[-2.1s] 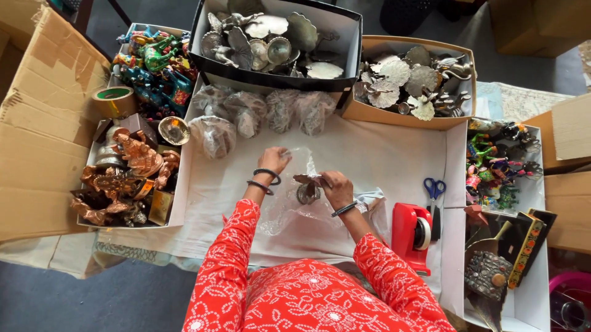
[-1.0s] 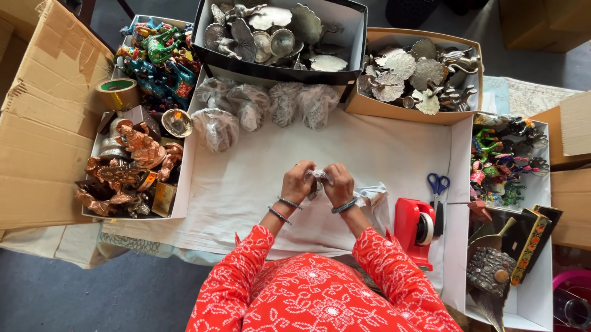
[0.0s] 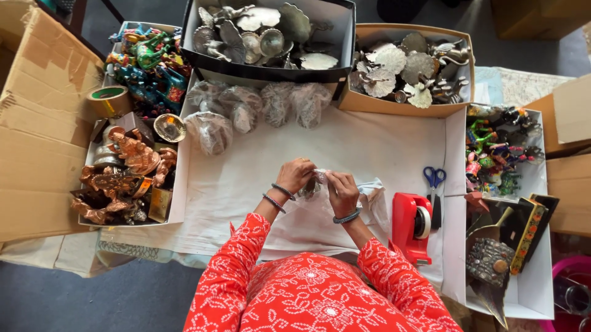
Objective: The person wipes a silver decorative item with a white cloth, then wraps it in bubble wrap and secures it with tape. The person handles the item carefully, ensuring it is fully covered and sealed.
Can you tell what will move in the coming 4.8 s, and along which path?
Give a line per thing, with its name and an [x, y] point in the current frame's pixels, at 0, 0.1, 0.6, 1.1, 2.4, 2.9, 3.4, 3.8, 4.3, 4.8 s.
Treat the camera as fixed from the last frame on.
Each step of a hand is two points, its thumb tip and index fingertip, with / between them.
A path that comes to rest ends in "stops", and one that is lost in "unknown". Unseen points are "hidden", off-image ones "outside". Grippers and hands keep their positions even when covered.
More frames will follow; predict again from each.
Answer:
silver decorative item: [311, 184] [312, 183] [312, 185] [312, 181] [316, 181] [315, 178] [327, 178] stops
clear bubble wrap sheet: [316, 197] [317, 197] [324, 198] [317, 191] [317, 190] [328, 185] [340, 188] stops
left hand: [315, 173]/[315, 171] [315, 173]/[318, 168] [314, 175]/[320, 171] [313, 171]/[322, 161] [319, 172]/[318, 169] [316, 170]/[316, 165] [329, 167]/[325, 166] [331, 168]/[326, 167] [331, 168]/[326, 167] [330, 174]/[326, 171]
right hand: [328, 179]/[327, 173] [330, 180]/[328, 174] [339, 182]/[340, 165] [326, 178]/[325, 174] [325, 173]/[328, 166] [419, 232]/[424, 230] [435, 247]/[435, 248] [433, 252]/[435, 253] [438, 266]/[437, 262] [437, 276]/[437, 276]

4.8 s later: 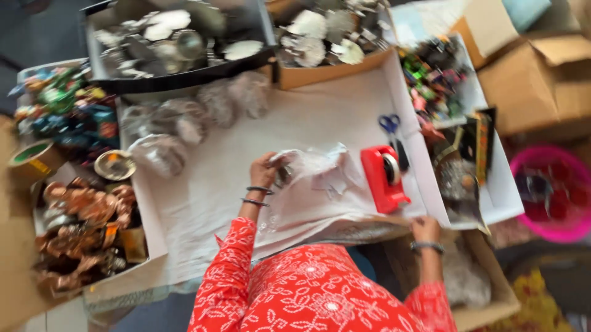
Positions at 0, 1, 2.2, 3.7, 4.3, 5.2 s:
clear bubble wrap sheet: [298, 170] [281, 181] [278, 185] [297, 173] [291, 173] [277, 183]
left hand: [283, 157]/[279, 156] [283, 157]/[279, 157] [280, 159]/[277, 157] [280, 162]/[276, 158] [261, 167]/[257, 153] [248, 189]/[243, 184]
right hand: [410, 215]/[410, 215] [281, 156]/[291, 150] [278, 156]/[283, 148] [317, 165]/[323, 149] [332, 148]/[333, 143] [277, 226]/[263, 210]

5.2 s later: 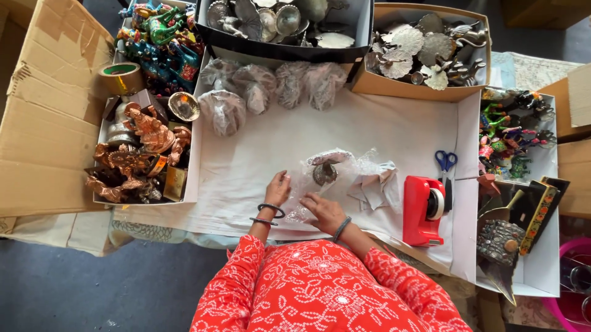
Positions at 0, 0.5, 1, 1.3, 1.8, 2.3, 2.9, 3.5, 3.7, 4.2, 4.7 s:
clear bubble wrap sheet: [320, 180] [333, 169] [337, 167] [336, 169] [337, 168] [336, 169] [324, 178] [325, 180] [325, 178] [320, 183] [320, 181]
left hand: [290, 176]/[286, 170] [308, 183]/[311, 175] [299, 172]/[299, 168] [312, 165]/[308, 153] [304, 165]/[308, 157] [304, 171]/[299, 154] [296, 171]/[298, 168] [312, 177]/[315, 171] [314, 175]/[315, 171] [314, 164]/[313, 160] [314, 163]/[313, 158]
right hand: [308, 219]/[301, 200] [309, 195]/[311, 184] [317, 188]/[319, 189] [321, 189]/[323, 190] [320, 190]/[321, 190] [309, 192]/[315, 189] [317, 166]/[316, 157] [312, 164]/[310, 163] [317, 167]/[314, 167] [324, 169]/[317, 167] [317, 159]/[319, 156]

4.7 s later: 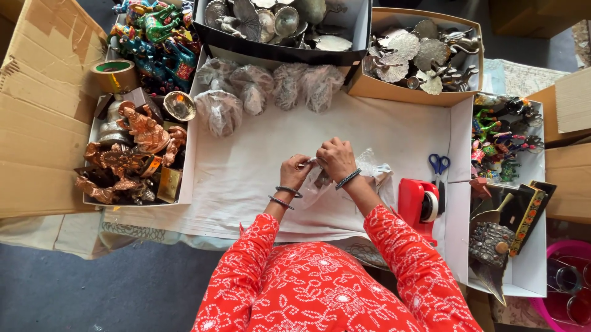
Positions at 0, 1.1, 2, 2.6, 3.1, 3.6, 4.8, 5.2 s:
silver decorative item: [322, 173] [325, 170] [328, 165] [328, 164] [328, 167] [329, 163] [338, 163] [336, 162]
clear bubble wrap sheet: [319, 182] [337, 175] [344, 171] [340, 169] [341, 171] [349, 161] stops
left hand: [313, 163]/[312, 158] [314, 160]/[311, 159] [318, 157]/[315, 157] [316, 158]/[314, 157] [318, 158]/[315, 158] [319, 159]/[317, 158] [324, 161]/[329, 154] [323, 158]/[328, 153]
right hand: [317, 159]/[319, 157] [370, 180]/[378, 167] [434, 237]/[435, 238] [430, 250]/[429, 249] [366, 202]/[363, 201] [325, 161]/[325, 161] [327, 159]/[327, 160] [322, 172]/[323, 172]

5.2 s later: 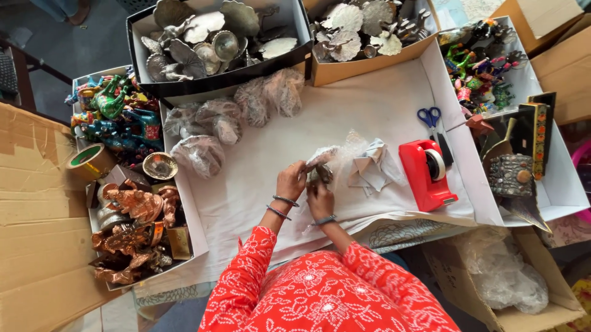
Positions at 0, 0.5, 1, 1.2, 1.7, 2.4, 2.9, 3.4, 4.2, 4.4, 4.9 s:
clear bubble wrap sheet: [333, 161] [326, 178] [327, 178] [330, 177] [327, 178] [327, 176] [320, 177] [320, 176] [318, 182] [319, 182] [326, 174]
left hand: [304, 172]/[307, 166] [316, 167]/[312, 152] [315, 164]/[312, 161] [316, 164]/[313, 161] [315, 163]/[313, 162] [311, 164]/[309, 162] [311, 164]/[308, 162] [310, 168]/[310, 163] [312, 167]/[310, 167] [311, 167]/[309, 166] [310, 171]/[307, 160]
right hand: [311, 185]/[312, 184] [411, 209]/[410, 209] [468, 214]/[472, 212] [455, 203]/[458, 199] [446, 198]/[448, 198] [440, 221]/[439, 220] [322, 167]/[322, 164] [315, 164]/[319, 162] [313, 165]/[333, 164] [313, 164]/[334, 162] [341, 144]/[355, 138]

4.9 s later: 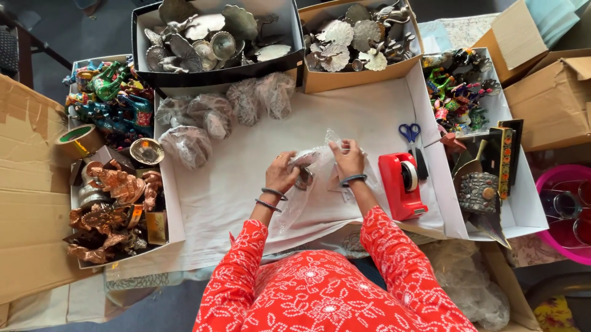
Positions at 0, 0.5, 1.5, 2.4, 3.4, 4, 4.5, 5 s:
clear bubble wrap sheet: [312, 171] [320, 171] [304, 177] [310, 176] [302, 167] [301, 171] stops
left hand: [297, 166]/[295, 155] [308, 161]/[301, 149] [302, 165]/[299, 156] [305, 160]/[300, 158] [300, 175]/[298, 171] [298, 175]/[295, 180] [306, 195]/[303, 186] [308, 188]/[301, 175]
right hand: [329, 143]/[344, 140] [341, 182]/[338, 171] [311, 174]/[302, 165] [319, 169]/[319, 168] [302, 186]/[298, 176] [309, 181]/[307, 166] [301, 183]/[302, 175] [307, 186]/[305, 163]

